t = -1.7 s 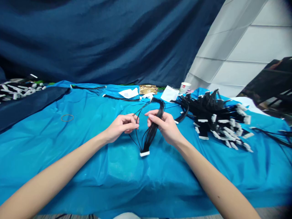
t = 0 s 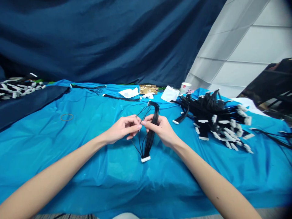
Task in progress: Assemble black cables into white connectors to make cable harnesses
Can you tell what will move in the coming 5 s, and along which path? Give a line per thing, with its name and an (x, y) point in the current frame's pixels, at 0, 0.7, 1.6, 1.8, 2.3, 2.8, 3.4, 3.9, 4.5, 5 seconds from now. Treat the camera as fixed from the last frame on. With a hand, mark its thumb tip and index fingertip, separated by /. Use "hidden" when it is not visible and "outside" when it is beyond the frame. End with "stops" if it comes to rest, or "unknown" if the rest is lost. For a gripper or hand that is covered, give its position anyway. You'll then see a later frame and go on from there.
black cable harness with white connectors: (151, 131) (150, 136) (158, 134) (161, 131) (154, 131) (150, 131) (155, 134) (153, 138) (148, 142) (146, 143)
left hand: (142, 128)/(137, 133) (137, 118)/(141, 120) (129, 111)/(130, 115) (130, 113)/(129, 118) (133, 112)/(136, 115) (133, 114)/(133, 112) (136, 118)/(134, 113) (136, 116)/(138, 118) (135, 115)/(133, 121) (136, 116)/(134, 118)
right hand: (143, 123)/(144, 124) (139, 132)/(141, 132) (150, 138)/(155, 138) (156, 138)/(161, 137) (142, 141)/(145, 139) (138, 132)/(138, 135) (148, 117)/(149, 122) (143, 122)/(141, 125) (137, 130)/(131, 130) (135, 131)/(131, 131)

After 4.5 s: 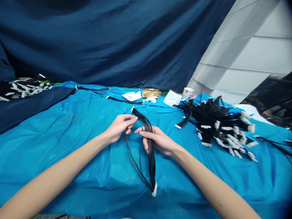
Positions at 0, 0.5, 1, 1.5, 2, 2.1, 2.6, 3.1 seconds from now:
black cable harness with white connectors: (151, 145) (149, 146) (149, 145) (154, 142) (156, 140) stops
left hand: (139, 117)/(137, 123) (140, 118)/(137, 121) (140, 119)/(137, 123) (139, 118)/(136, 122) (134, 116)/(133, 118) (134, 116)/(133, 118) (137, 114)/(136, 116) (136, 114)/(135, 117)
right hand: (141, 133)/(135, 132) (138, 134)/(134, 134) (140, 130)/(141, 132) (146, 125)/(146, 127) (148, 123)/(149, 126) stops

